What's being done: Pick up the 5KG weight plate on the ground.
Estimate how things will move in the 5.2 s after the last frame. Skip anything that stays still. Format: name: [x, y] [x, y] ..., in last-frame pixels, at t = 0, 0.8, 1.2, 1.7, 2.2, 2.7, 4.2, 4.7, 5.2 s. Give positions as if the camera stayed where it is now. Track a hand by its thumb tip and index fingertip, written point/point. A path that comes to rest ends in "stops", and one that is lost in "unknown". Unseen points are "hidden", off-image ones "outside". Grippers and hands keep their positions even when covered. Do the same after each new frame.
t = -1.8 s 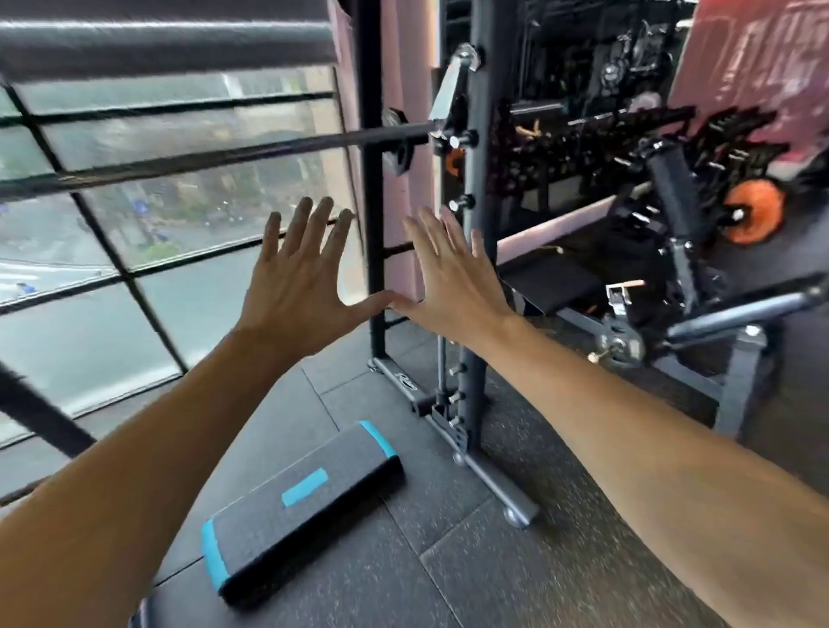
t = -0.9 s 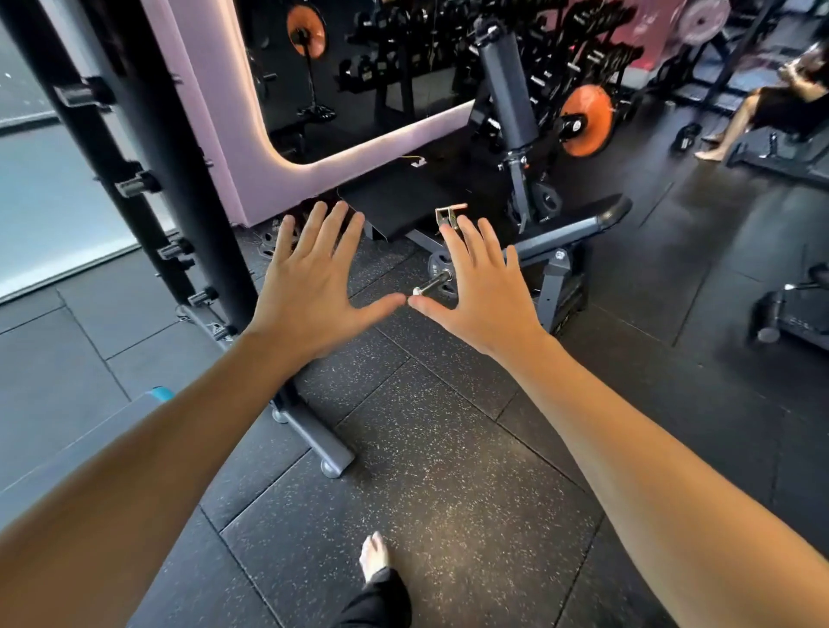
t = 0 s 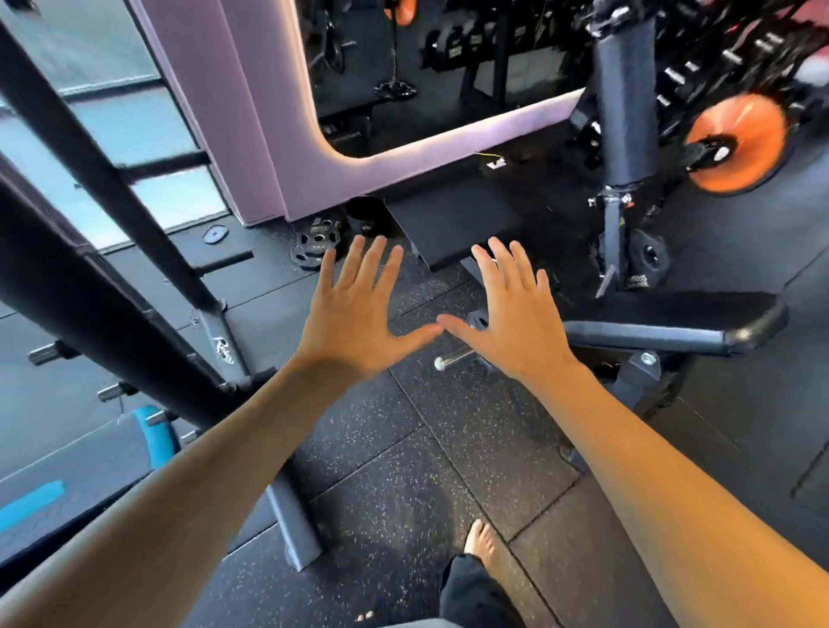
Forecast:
black 5KG weight plate: [317, 242] [317, 242] [317, 242] [317, 242] [317, 242] [317, 242] [320, 240] [321, 244] [306, 215]
left hand: [441, 322]/[395, 242] [383, 156]/[333, 125] [352, 116]/[309, 88] [352, 90]/[314, 68] [353, 61]/[320, 53] [311, 80]/[286, 84] [315, 236]/[299, 232] [317, 241]/[299, 237] [301, 210]/[279, 212]
right hand: [441, 311]/[482, 248] [390, 152]/[403, 114] [350, 117]/[367, 86] [353, 89]/[365, 71] [366, 56]/[370, 51] [325, 79]/[333, 70] [320, 233]/[333, 225] [322, 240]/[332, 225] [305, 209]/[305, 190]

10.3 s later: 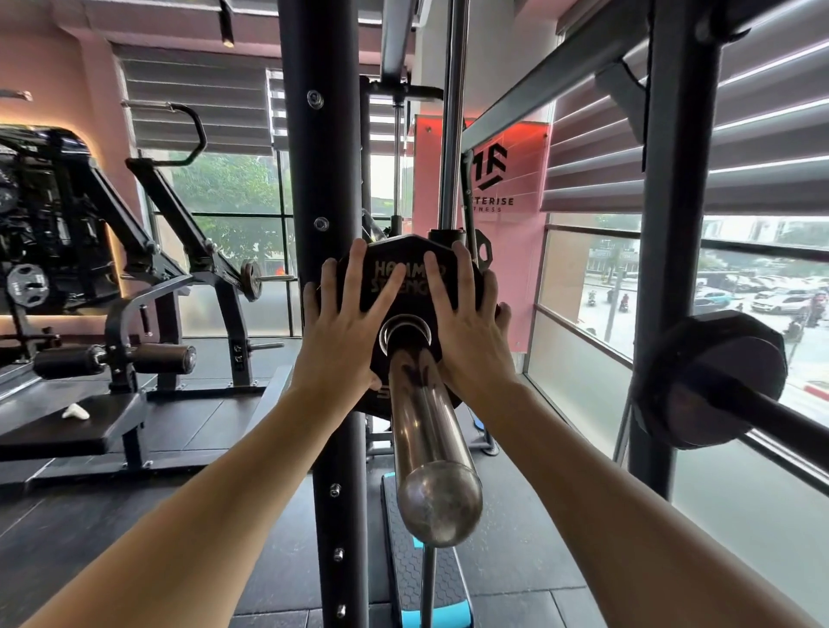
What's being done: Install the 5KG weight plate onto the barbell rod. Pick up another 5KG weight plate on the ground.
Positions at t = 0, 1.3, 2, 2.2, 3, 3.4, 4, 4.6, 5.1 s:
black 5KG weight plate: [405, 334] [672, 382] stops
left hand: [390, 378]/[391, 267] outside outside outside outside outside outside outside outside
right hand: [418, 340]/[440, 252] outside outside outside outside outside outside outside outside

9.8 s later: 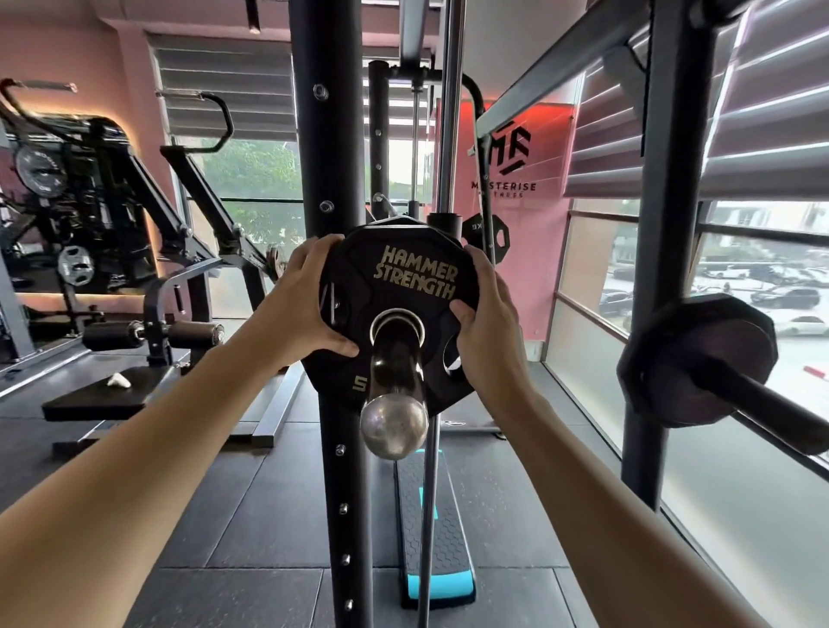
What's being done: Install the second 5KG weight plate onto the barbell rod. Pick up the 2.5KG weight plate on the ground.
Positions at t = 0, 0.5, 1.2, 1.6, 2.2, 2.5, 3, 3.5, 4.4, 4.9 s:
black 5KG weight plate: [398, 328] [397, 313] [402, 310] [417, 306] stops
left hand: [356, 355]/[343, 240] [361, 338]/[352, 235] [374, 285]/[359, 221] [562, 264]/[525, 214] outside outside outside outside outside outside
right hand: [460, 305]/[472, 248] [456, 296]/[468, 248] [465, 283]/[484, 243] [591, 282]/[598, 263] outside outside outside outside outside outside

